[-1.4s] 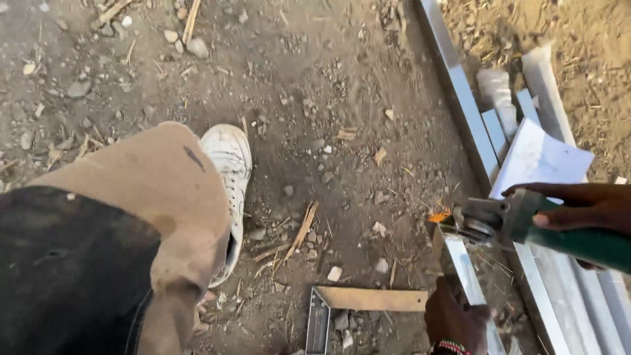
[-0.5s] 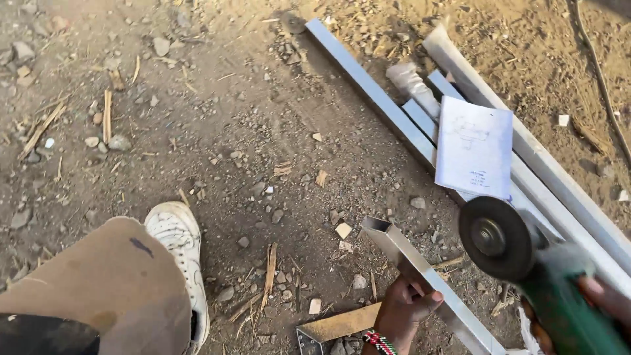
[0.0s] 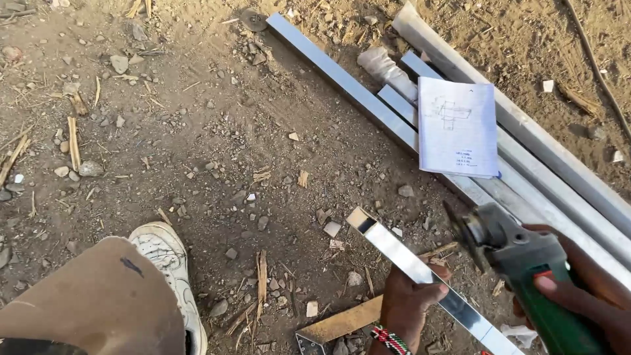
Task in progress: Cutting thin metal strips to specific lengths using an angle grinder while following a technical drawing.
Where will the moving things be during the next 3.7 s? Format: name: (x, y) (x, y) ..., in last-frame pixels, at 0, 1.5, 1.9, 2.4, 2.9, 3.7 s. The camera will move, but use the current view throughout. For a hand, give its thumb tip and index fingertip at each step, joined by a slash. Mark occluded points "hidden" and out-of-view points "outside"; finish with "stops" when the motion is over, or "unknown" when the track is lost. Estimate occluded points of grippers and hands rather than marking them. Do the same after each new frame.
green angle grinder: (537, 276) (493, 229) (447, 234) (435, 241) (452, 223) (578, 261)
shiny square metal tube with mitred end: (436, 286) (435, 286) (440, 289) (439, 287) (432, 285) (444, 308)
left hand: (446, 289)/(441, 272) (448, 286)/(421, 256) (448, 280)/(423, 249) (446, 279)/(417, 246) (443, 284)/(415, 251) (424, 286)/(408, 277)
right hand: (523, 260)/(541, 227) (486, 223)/(465, 187) (442, 259)/(435, 188) (434, 268)/(424, 196) (443, 246)/(432, 179) (554, 268)/(600, 213)

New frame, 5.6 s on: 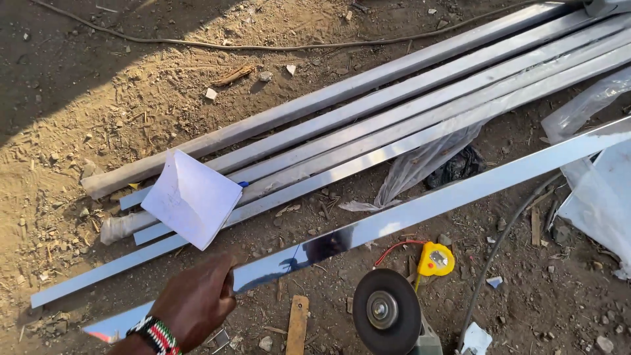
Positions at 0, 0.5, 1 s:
shiny square metal tube with mitred end: (370, 229) (415, 229) (386, 190)
left hand: (231, 303)/(240, 274) (250, 288)/(255, 279) (236, 247)/(245, 230)

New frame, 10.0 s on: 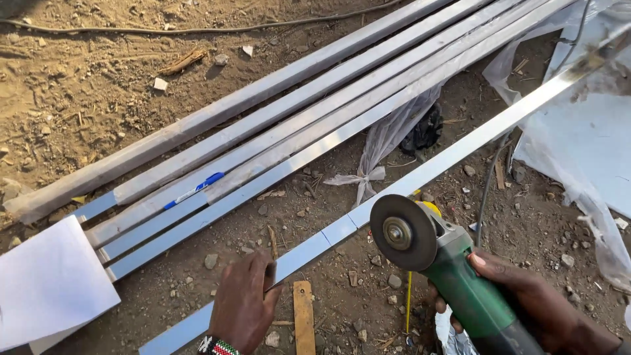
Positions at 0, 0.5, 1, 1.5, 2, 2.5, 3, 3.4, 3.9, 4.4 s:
green angle grinder: (456, 278) (419, 276) (426, 262) (426, 261) (424, 253) (418, 243) (415, 236) (423, 251) (421, 247) (421, 254)
shiny square metal tube with mitred end: (399, 191) (356, 198) (342, 197) (341, 196) (340, 194) (340, 202) (339, 207) stops
left hand: (284, 289)/(273, 271) (241, 278)/(240, 255) (232, 276)/(234, 250) (234, 274)/(234, 248) (233, 273)/(233, 247) (238, 275)/(237, 249) (240, 278)/(241, 249) (240, 272)/(240, 242) (240, 275)/(239, 244) (237, 277)/(246, 251)
right hand: (470, 264)/(436, 254) (412, 244)/(394, 266) (406, 223)/(394, 253) (404, 221)/(395, 257) (402, 215)/(393, 248) (393, 204)/(388, 235) (392, 199)/(383, 238) (402, 213)/(396, 245) (399, 207)/(391, 242) (403, 215)/(396, 243)

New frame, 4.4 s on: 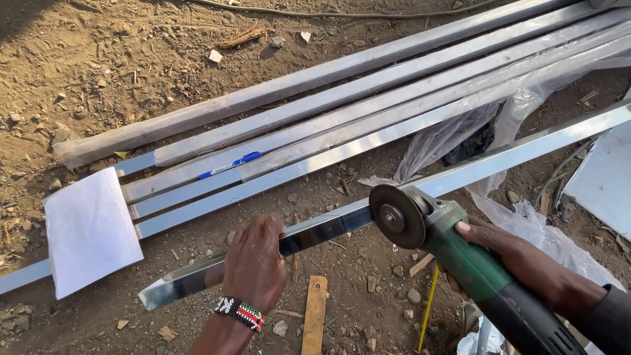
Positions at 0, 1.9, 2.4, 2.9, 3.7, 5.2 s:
green angle grinder: (475, 268) hidden hidden (409, 209) (429, 220) (409, 217)
shiny square metal tube with mitred end: (389, 204) (329, 219) (327, 220) (325, 220) (330, 224) (333, 225)
left hand: (269, 255)/(282, 231) (252, 253)/(262, 238) (255, 251)/(266, 238) (261, 248)/(264, 239) (267, 250)/(271, 237) (269, 249)/(274, 238)

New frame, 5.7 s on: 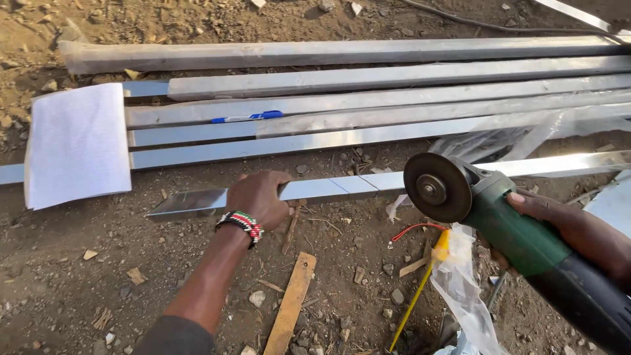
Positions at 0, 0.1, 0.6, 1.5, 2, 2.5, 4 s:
green angle grinder: (523, 239) (538, 242) (535, 257) (403, 277) (375, 269) (374, 258) (367, 230)
shiny square metal tube with mitred end: (392, 181) (405, 186) (411, 193) (416, 199) (419, 198) (418, 199) (424, 195)
left hand: (297, 208)/(294, 186) (298, 215)/(295, 201) (301, 221)/(300, 199) (290, 228)/(294, 204) stops
right hand: (509, 193)/(481, 222) (534, 201)/(501, 229) (528, 222)/(493, 231) (404, 254)/(402, 249) (357, 265)/(376, 237) (351, 252)/(370, 230) (357, 219)/(366, 212)

